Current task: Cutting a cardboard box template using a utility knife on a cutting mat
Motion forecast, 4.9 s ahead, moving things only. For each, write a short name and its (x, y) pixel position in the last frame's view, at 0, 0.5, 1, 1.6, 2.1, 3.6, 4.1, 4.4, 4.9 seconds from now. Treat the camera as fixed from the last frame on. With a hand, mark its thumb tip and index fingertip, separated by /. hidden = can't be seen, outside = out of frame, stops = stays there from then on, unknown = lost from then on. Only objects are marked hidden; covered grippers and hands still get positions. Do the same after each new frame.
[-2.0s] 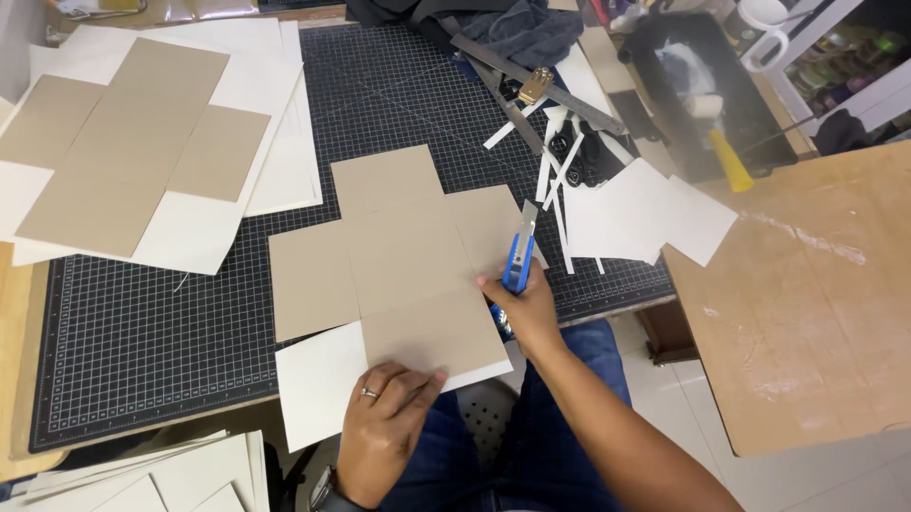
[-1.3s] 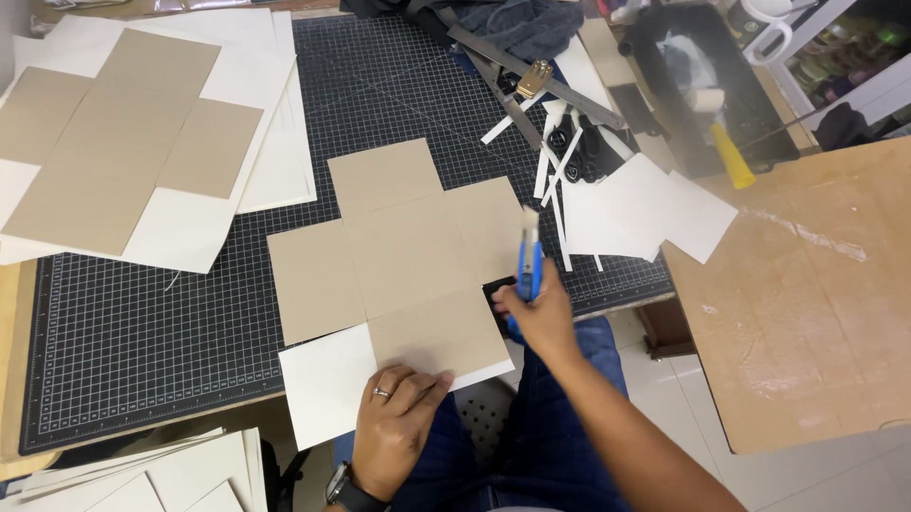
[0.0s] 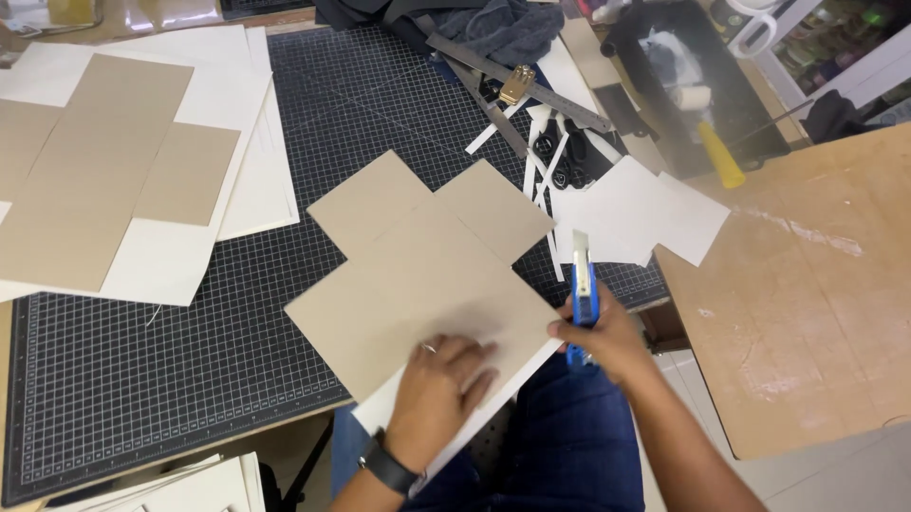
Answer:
blue utility knife: (584, 292) (542, 294) (538, 295) (529, 292) (531, 294) (531, 298) (550, 287) (516, 228) (516, 284)
cross-shaped cardboard box template: (424, 270) (416, 269) (419, 268) (420, 266) (421, 264) (421, 266) (421, 267) (424, 268) (409, 254)
left hand: (495, 372)/(496, 350) (477, 293)/(468, 268) (479, 293)/(470, 268) (479, 294)/(470, 269) (480, 295)/(471, 270) (480, 296)/(471, 271) (479, 294)/(470, 269) (509, 391)/(523, 351) (398, 410)/(424, 385)
right hand: (549, 330)/(570, 305) (546, 319)/(543, 278) (550, 319)/(538, 278) (550, 319)/(536, 280) (548, 324)/(537, 283) (546, 327)/(535, 287) (553, 317)/(556, 268) (523, 249)/(521, 223) (522, 306)/(522, 278)

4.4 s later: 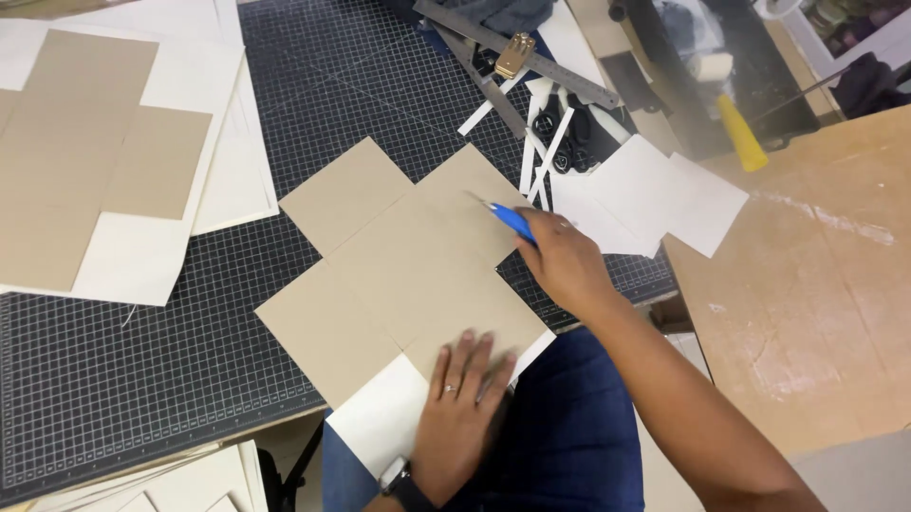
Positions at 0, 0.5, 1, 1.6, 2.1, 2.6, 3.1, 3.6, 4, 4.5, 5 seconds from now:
blue utility knife: (510, 219) (509, 280) (460, 299) (429, 282) (428, 282) (415, 274) (427, 284) (435, 288) (406, 289) (468, 295) (521, 315)
cross-shaped cardboard box template: (408, 265) (387, 254) (362, 200) (362, 195) (361, 194) (363, 195) (365, 193) (361, 195) (363, 195) (361, 196) (345, 205)
left hand: (499, 396)/(514, 355) (377, 423)/(404, 396) (331, 297)/(341, 283) (378, 273)/(376, 252) (379, 273)/(377, 252) (388, 274)/(378, 251) (387, 274)/(377, 250) (386, 274)/(377, 252) (386, 275)/(377, 252) (374, 273)/(375, 260) (349, 327)/(352, 329)
right hand: (516, 242)/(515, 213) (515, 304)/(515, 273) (467, 324)/(449, 277) (454, 301)/(421, 267) (452, 300)/(420, 267) (445, 295)/(418, 268) (447, 300)/(421, 265) (450, 303)/(418, 267) (453, 310)/(415, 284) (476, 320)/(449, 278) (527, 337)/(508, 284)

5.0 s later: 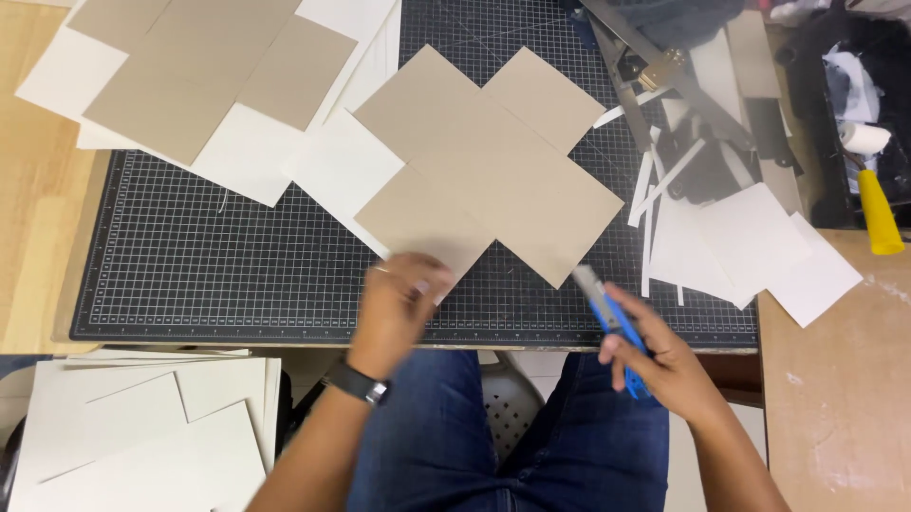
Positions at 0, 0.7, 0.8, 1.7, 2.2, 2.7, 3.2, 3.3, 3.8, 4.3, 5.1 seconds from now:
blue utility knife: (612, 321) (562, 257) (569, 245) (534, 272) (498, 272) (477, 246) (482, 248) (484, 251) (509, 280) (520, 296) (567, 351)
cross-shaped cardboard box template: (485, 164) (485, 183) (471, 184) (470, 155) (471, 156) (469, 155) (467, 155) (468, 155) stops
left hand: (449, 280)/(451, 283) (448, 311)/(426, 264) (477, 332)/(447, 283) (457, 251)/(452, 218) (453, 242)/(458, 209) (452, 242)/(457, 211) (447, 244)/(456, 210) (447, 244)/(456, 210) (447, 243)/(457, 210) (446, 242)/(457, 210) (451, 346)/(461, 317)
right hand: (613, 345)/(607, 289) (558, 250)/(582, 211) (562, 236)/(588, 197) (532, 307)/(540, 248) (501, 291)/(489, 249) (495, 292)/(486, 254) (507, 297)/(493, 261) (510, 299)/(498, 264) (532, 332)/(518, 293) (548, 351)/(532, 310) (551, 381)/(582, 315)

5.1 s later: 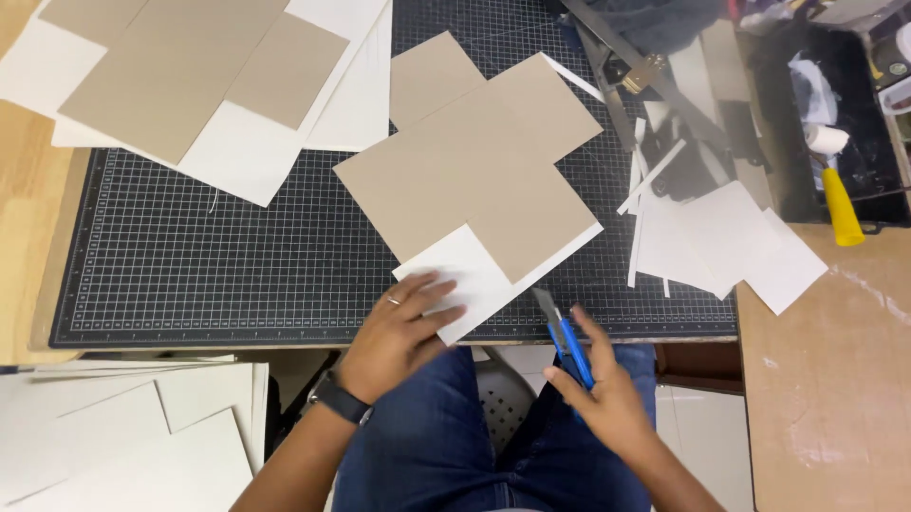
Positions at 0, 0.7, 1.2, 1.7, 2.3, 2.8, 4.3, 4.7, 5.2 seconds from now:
blue utility knife: (565, 341) (722, 322) (665, 296) (643, 273) (584, 219) (566, 205) (583, 271) (587, 305) (600, 330)
cross-shaped cardboard box template: (474, 154) (475, 152) (510, 177) (464, 260) (419, 237) (413, 237) (416, 242) stops
white square paper offcut: (458, 282) (634, 284) (707, 241) stops
left hand: (454, 341)/(464, 311) (425, 232)/(416, 195) (435, 240)/(399, 180) (429, 398)/(402, 350) (507, 228)/(510, 204) (520, 211)/(515, 186) (538, 229)/(529, 200) stops
right hand: (551, 371)/(577, 307) (678, 311)/(721, 307) (628, 290)/(661, 285) (609, 288)/(623, 273) (583, 247)/(590, 207) (565, 221)/(567, 189) (581, 304)/(578, 268) (587, 340)/(588, 296) (602, 367)/(601, 318)

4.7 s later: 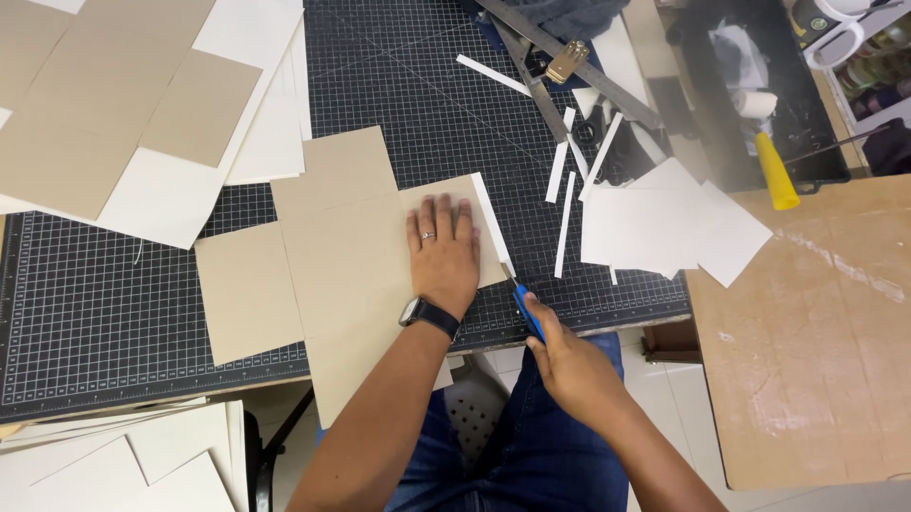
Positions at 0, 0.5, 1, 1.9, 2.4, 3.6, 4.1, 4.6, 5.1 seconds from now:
blue utility knife: (527, 307) (542, 332) (572, 283) (595, 256) (489, 221) (472, 228) (476, 263) (515, 279) (566, 310)
cross-shaped cardboard box template: (350, 263) (347, 271) (351, 275) (414, 329) (411, 307) (402, 304) (400, 308) (392, 321) (371, 338)
thin white paper strip: (491, 220) (491, 220) (534, 213) (574, 193) stops
left hand: (475, 229)/(463, 201) (470, 230)/(461, 202) (367, 264)/(372, 244) (362, 422)/(341, 372) (440, 205)/(440, 190) (442, 207)/(440, 196) (441, 208)/(440, 197) (416, 225)/(418, 211) (285, 401)/(272, 392)
right hand: (530, 344)/(527, 298) (547, 369)/(543, 318) (569, 311)/(575, 272) (572, 260)/(585, 246) (477, 248)/(492, 194) (471, 260)/(471, 224) (478, 300)/(476, 261) (503, 311)/(520, 264) (544, 331)/(570, 314)

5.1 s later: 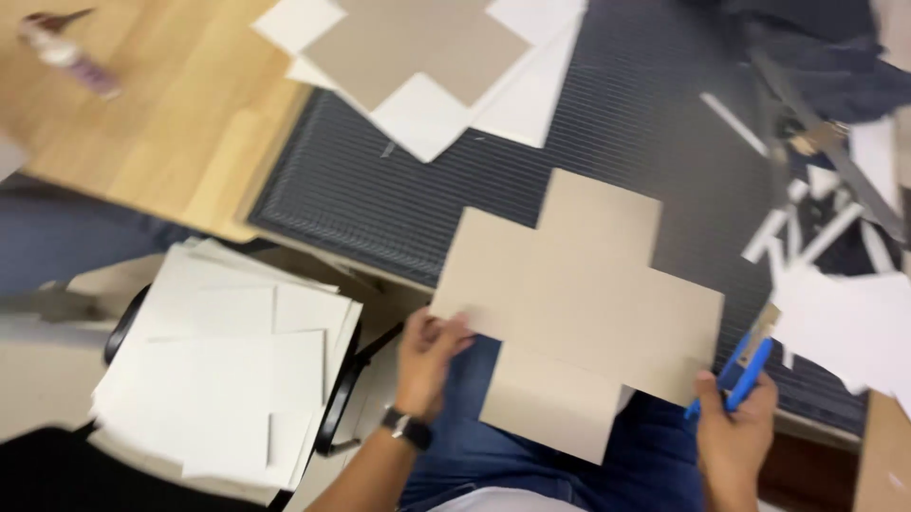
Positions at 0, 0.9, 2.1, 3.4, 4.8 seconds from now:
blue utility knife: (740, 367) (657, 349) (709, 361) (748, 340) (635, 269)
cross-shaped cardboard box template: (576, 302) (183, 376) (295, 332) stops
cardboard cross template on white sheet: (416, 31) (416, 31) (474, 124) (555, 261) (535, 180)
left hand: (461, 323)/(447, 311) (108, 434)/(109, 450) (579, 245)/(595, 237) (475, 371)/(514, 366) (601, 246)/(603, 222)
right hand: (707, 377)/(740, 373) (629, 369)/(659, 346) (682, 377)/(725, 350) (720, 365)/(776, 328) (628, 296)/(637, 250)

